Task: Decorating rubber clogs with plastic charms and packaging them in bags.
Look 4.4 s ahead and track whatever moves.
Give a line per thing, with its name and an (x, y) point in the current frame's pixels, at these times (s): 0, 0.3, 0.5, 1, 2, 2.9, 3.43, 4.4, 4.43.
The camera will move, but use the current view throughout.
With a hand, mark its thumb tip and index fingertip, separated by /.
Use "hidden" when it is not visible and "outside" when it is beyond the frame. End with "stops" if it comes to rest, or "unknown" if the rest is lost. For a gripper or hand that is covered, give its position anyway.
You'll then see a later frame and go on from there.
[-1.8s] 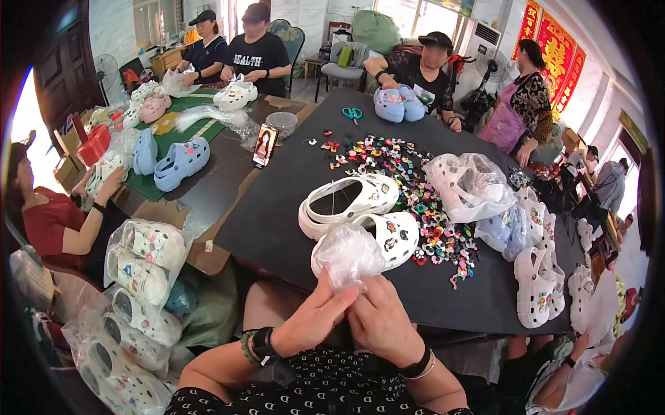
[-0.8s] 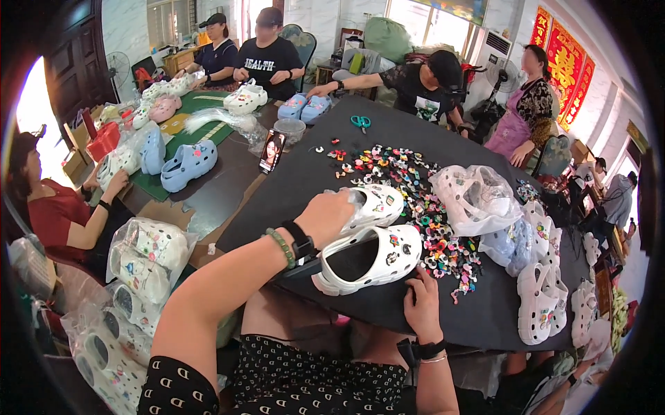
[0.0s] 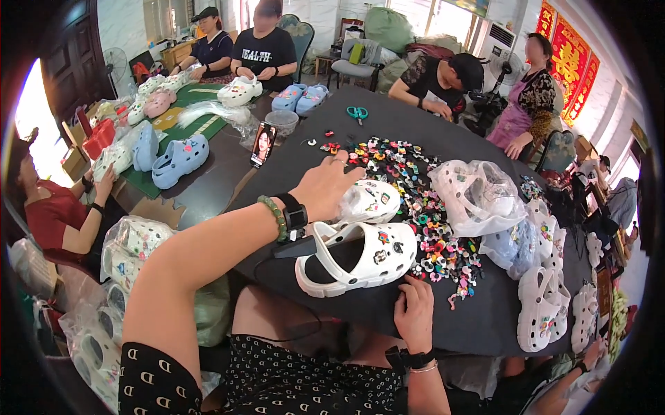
white clog with pink charm: (359, 257) (359, 257) (359, 257) (359, 257) (377, 261) (380, 281) (379, 281) (369, 283) (369, 283)
small plastic charm: hidden hidden hidden hidden (433, 273) (435, 286) (410, 281) hidden hidden
left hand: (335, 199)/(356, 172) (342, 204)/(354, 183) (343, 201)/(353, 182) (349, 226)/(354, 202) (386, 253)/(393, 246) (403, 285)/(414, 271) (395, 289)/(407, 272) (395, 301)/(402, 287) (395, 301)/(402, 288)
right hand: (405, 296)/(406, 287) (406, 296)/(406, 288) (406, 296)/(406, 287) (404, 294)/(405, 285) (429, 277)/(441, 272) (435, 291)/(437, 283) (416, 286)/(419, 280) (411, 294)/(418, 259) (411, 292)/(418, 257)

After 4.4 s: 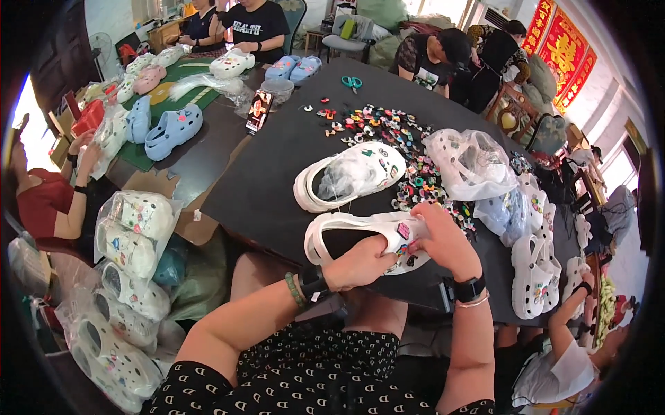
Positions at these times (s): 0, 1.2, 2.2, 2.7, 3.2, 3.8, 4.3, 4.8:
crumpled clear plastic bag: (342, 176) (342, 176) (340, 147) (340, 156) stops
white clog with pink charm: (371, 241) (321, 212) stops
small plastic charm: hidden hidden hidden (394, 205) (387, 166) stops
left hand: (396, 259)/(401, 247) (323, 180)/(308, 156) (343, 172)/(328, 174) (346, 185)/(331, 184) (345, 188)/(332, 185) (348, 190)/(341, 187) stops
right hand: (411, 250)/(416, 216) (393, 249)/(395, 242) (405, 227)/(414, 221) (392, 213)/(397, 202) (393, 168)/(393, 163) (387, 173)/(388, 144) (383, 175)/(386, 143) (388, 173)/(389, 167)

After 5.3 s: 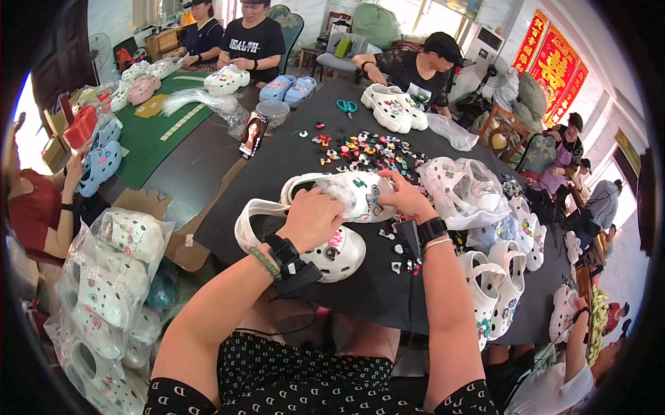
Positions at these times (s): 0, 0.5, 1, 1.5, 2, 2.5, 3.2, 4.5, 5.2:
crumpled clear plastic bag: (336, 190) (322, 191) (320, 191) (332, 193) (334, 191) (325, 190) (334, 192) (326, 193) (341, 194)
small plastic charm: hidden hidden hidden (399, 194) (397, 195) (391, 188) (379, 203) (381, 204) (377, 208)
left hand: (341, 220)/(333, 216) (342, 220)/(335, 217) (345, 219)/(337, 215) (345, 219)/(338, 215) (343, 220)/(336, 214) (343, 219)/(337, 215) (348, 218)/(335, 212) (355, 206)/(331, 210) (354, 209)/(328, 213)
right hand: (376, 202)/(378, 174) (380, 203)/(382, 174) (382, 200)/(384, 176) (384, 202)/(387, 195) (384, 198)/(388, 194) (383, 202)/(383, 184) (376, 203)/(384, 173) (384, 205)/(385, 190) (378, 210)/(386, 184)

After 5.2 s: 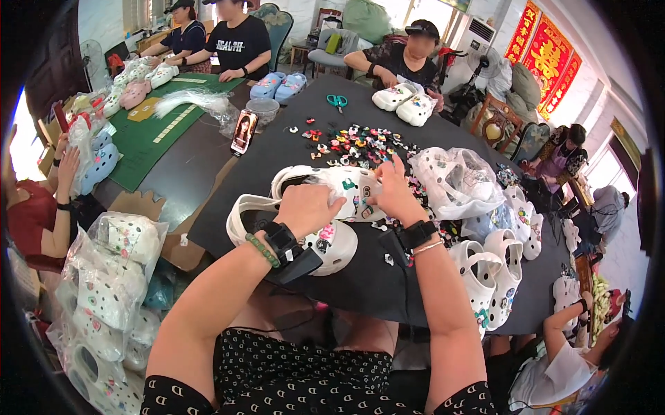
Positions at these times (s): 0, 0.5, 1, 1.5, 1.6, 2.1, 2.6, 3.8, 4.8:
crumpled clear plastic bag: (321, 184) (324, 181) (309, 189) (300, 174) (300, 174) (300, 174) (300, 174) hidden hidden
white clog with green charm: (340, 193) (339, 193) (341, 190) (340, 183) (340, 183) (340, 183) (321, 184) (166, 126) hidden
white clog with pink charm: (312, 241) (312, 241) (312, 241) (298, 235) (298, 235) (301, 233) (298, 238) (134, 123) hidden
left hand: (345, 202)/(320, 207) (344, 203)/(321, 207) (344, 196)/(321, 202) (291, 199)/(305, 191) (278, 206)/(304, 194) (287, 202)/(301, 180) (278, 211)/(280, 204) (148, 128)/(139, 120) (493, 298)/(503, 260)
right hand: (371, 203)/(377, 176) (364, 204)/(370, 166) (371, 205)/(375, 195) (398, 249)/(405, 235) (393, 260)/(398, 246) (384, 271)/(386, 261) (385, 270)/(386, 261) (387, 274)/(387, 266) (368, 273)/(370, 255)

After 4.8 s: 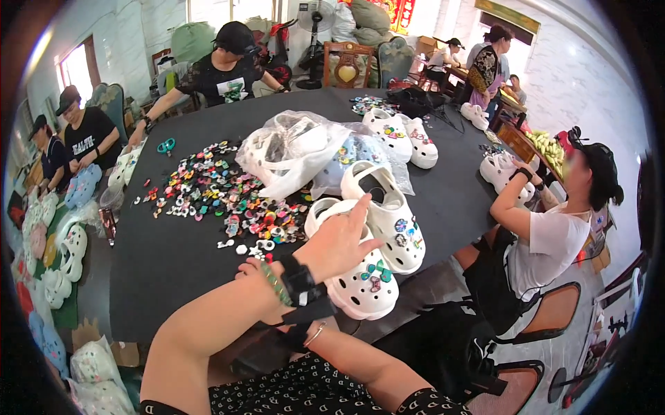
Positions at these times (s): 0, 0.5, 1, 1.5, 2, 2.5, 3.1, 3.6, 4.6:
white clog with teal charms: (355, 265) (352, 268) (202, 297) (172, 295) (173, 297) (172, 294) (174, 295) stops
white clog with blue charms: (387, 216) (382, 218) (197, 219) (148, 246) (145, 246) stops
left hand: (378, 245)/(365, 198) (367, 242)/(356, 223) (175, 250)/(164, 236) (142, 263)/(139, 259) (145, 261)/(142, 259) (148, 259)/(144, 257) (152, 258)/(145, 254) stops
right hand: (246, 291)/(237, 274) (238, 295)/(232, 273) (240, 288)/(235, 268) (249, 282)/(248, 270) (265, 249)/(264, 234) (269, 247)/(272, 236) (194, 289)/(186, 267) (194, 276)/(189, 265) (192, 276)/(188, 264)

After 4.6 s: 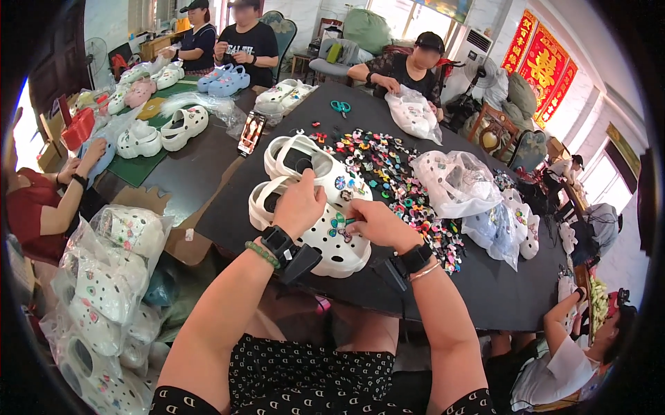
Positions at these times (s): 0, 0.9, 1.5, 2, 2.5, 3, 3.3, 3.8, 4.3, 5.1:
right hand: (348, 230)/(352, 219) (356, 230)/(362, 218) (355, 235)/(350, 225) (356, 229)/(359, 225) (353, 234)/(353, 222) (352, 229)/(359, 224) (353, 227)/(362, 223) (348, 238)/(360, 228) (347, 234)/(367, 228) (350, 221)/(354, 219)

